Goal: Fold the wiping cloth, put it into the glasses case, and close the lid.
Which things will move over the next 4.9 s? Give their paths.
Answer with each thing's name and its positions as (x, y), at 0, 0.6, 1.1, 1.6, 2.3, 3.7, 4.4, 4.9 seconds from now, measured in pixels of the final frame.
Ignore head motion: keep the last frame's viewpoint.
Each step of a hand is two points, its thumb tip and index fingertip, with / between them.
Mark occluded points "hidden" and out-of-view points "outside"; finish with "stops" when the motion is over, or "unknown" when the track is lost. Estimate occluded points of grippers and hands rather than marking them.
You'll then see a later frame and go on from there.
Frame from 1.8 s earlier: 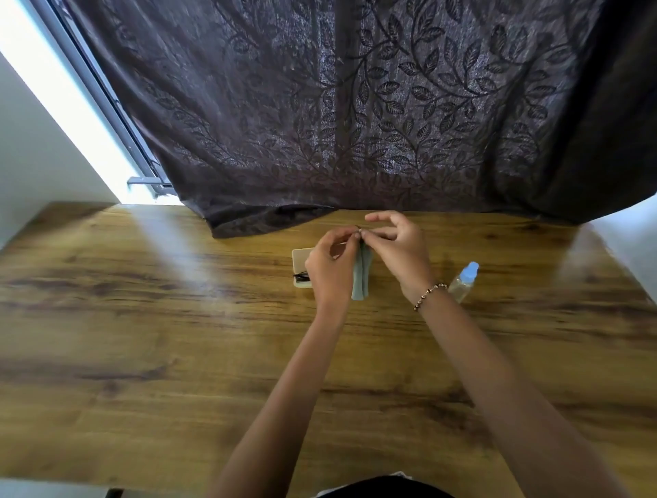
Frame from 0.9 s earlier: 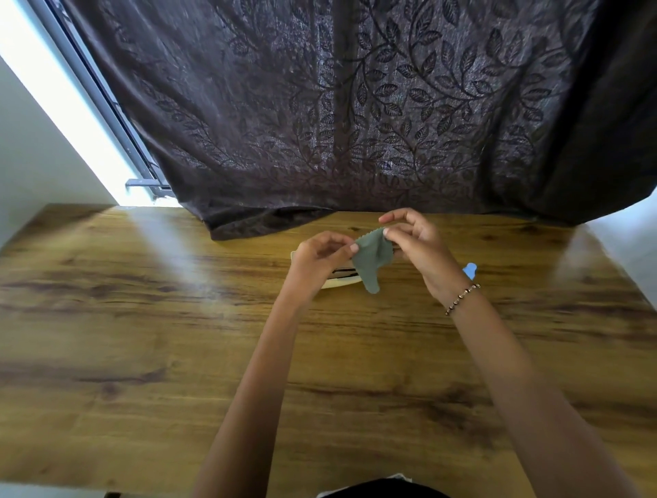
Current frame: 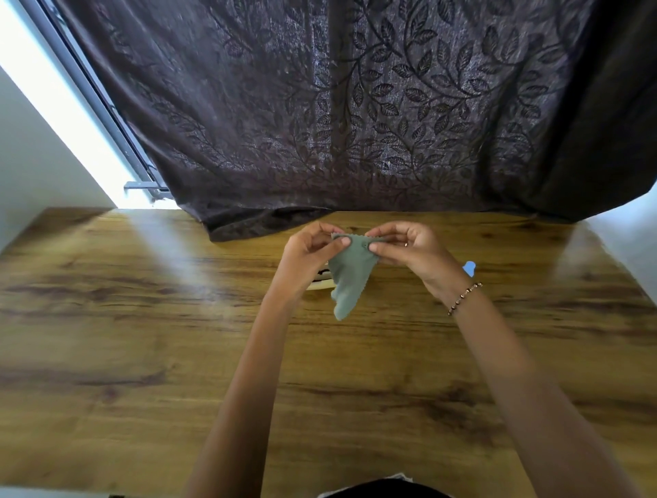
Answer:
grey-green wiping cloth: (351, 268) (349, 260) (351, 263) (356, 254) (355, 258) (347, 253) stops
left hand: (348, 240)/(344, 237) (341, 246)/(342, 235) (330, 229)/(342, 236) (336, 241)/(343, 233) (340, 239)/(342, 225) (330, 224)/(335, 227) (329, 228)/(335, 235) (334, 243)/(338, 238)
right hand: (369, 249)/(367, 237) (365, 246)/(367, 236) (374, 235)/(363, 236) (369, 238)/(368, 232) (367, 240)/(366, 230) (359, 236)/(354, 233) (361, 238)/(349, 237) (355, 243)/(355, 235)

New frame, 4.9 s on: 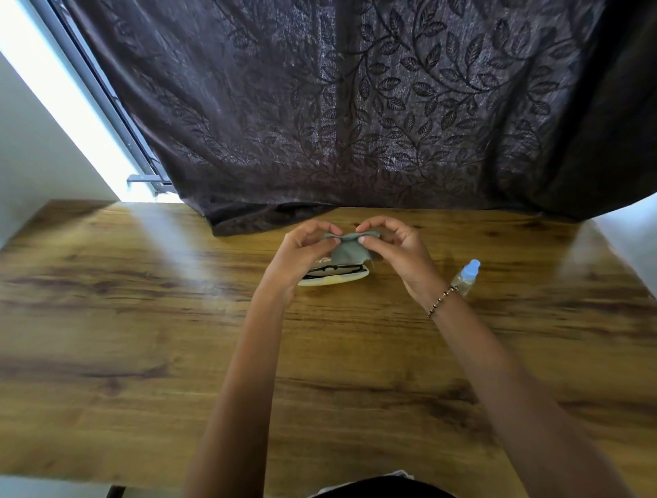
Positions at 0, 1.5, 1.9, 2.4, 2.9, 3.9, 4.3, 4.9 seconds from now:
grey-green wiping cloth: (350, 247) (346, 245) (345, 248) (355, 256) (355, 268) (341, 280) stops
left hand: (338, 239)/(342, 234) (335, 247)/(340, 235) (334, 251)/(342, 239) (290, 256)/(287, 253) (299, 261)/(296, 255) (301, 268)/(299, 260) (301, 267)/(299, 260) (293, 264)/(298, 262)
right hand: (359, 240)/(359, 231) (357, 243)/(352, 236) (348, 256)/(348, 238) (359, 262)/(358, 255) (360, 274)/(359, 268) (370, 253)/(374, 254) (364, 251)/(364, 260) (363, 258)/(358, 258)

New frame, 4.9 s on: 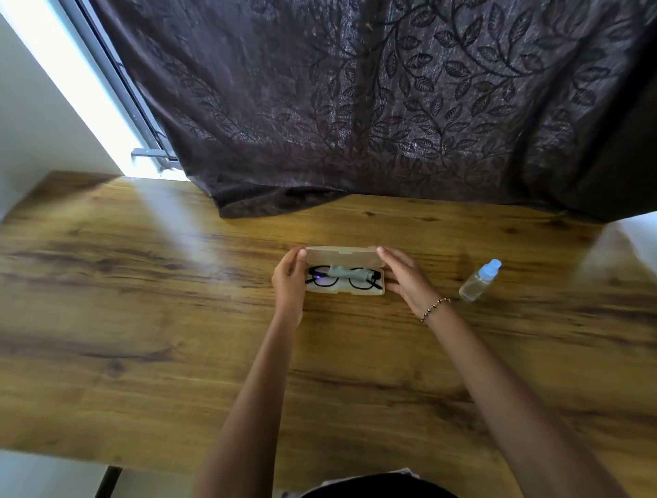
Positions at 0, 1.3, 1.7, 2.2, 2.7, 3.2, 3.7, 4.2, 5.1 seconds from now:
translucent plastic glasses case: (345, 270) (354, 258) (360, 255) (365, 257) (390, 254) stops
small spray bottle with blue cap: (479, 280) (479, 280) (479, 280) (479, 280) (479, 280) (479, 280) (479, 280) (484, 286) (453, 257)
left hand: (302, 252)/(307, 250) (329, 258)/(317, 244) (337, 255)/(329, 249) (341, 256)/(335, 248) (369, 250)/(355, 247) (369, 255)/(355, 250) (360, 251)/(347, 249) (352, 253)/(347, 251) (347, 255)/(345, 252)
right hand: (376, 251)/(370, 250) (371, 258)/(378, 249) (377, 258)/(383, 246) (382, 261)/(390, 247) (408, 253)/(425, 249) (406, 260)/(418, 259) (430, 276)/(432, 280) (458, 298)/(463, 316) (437, 267)/(453, 258)

